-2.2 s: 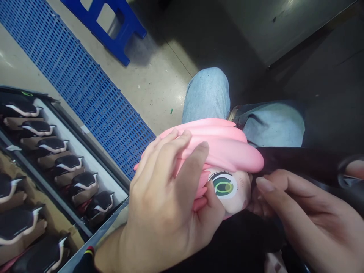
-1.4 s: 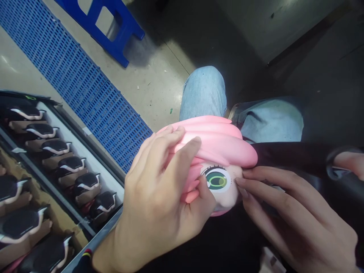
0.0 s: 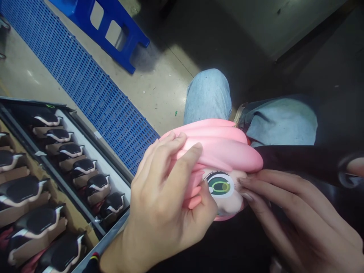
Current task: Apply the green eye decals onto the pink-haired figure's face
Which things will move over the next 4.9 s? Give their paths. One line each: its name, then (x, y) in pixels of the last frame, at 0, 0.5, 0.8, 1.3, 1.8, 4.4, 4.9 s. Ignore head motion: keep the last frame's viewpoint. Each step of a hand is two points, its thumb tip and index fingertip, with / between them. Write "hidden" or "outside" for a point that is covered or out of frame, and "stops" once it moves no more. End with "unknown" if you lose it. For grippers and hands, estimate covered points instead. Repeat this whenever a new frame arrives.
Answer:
left hand: (197, 178)/(197, 150) (195, 175)/(198, 150) (197, 176)/(198, 151) (199, 177)/(196, 150) (196, 177)/(196, 151) (206, 179)/(200, 149) (206, 181)/(205, 150)

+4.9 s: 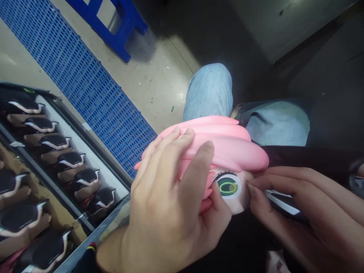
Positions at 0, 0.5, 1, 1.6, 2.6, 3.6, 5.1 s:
left hand: (216, 182)/(218, 149) (208, 178)/(213, 148) (208, 180)/(217, 149) (212, 180)/(217, 149) (216, 183)/(216, 148) (216, 181)/(218, 148) (213, 181)/(218, 147)

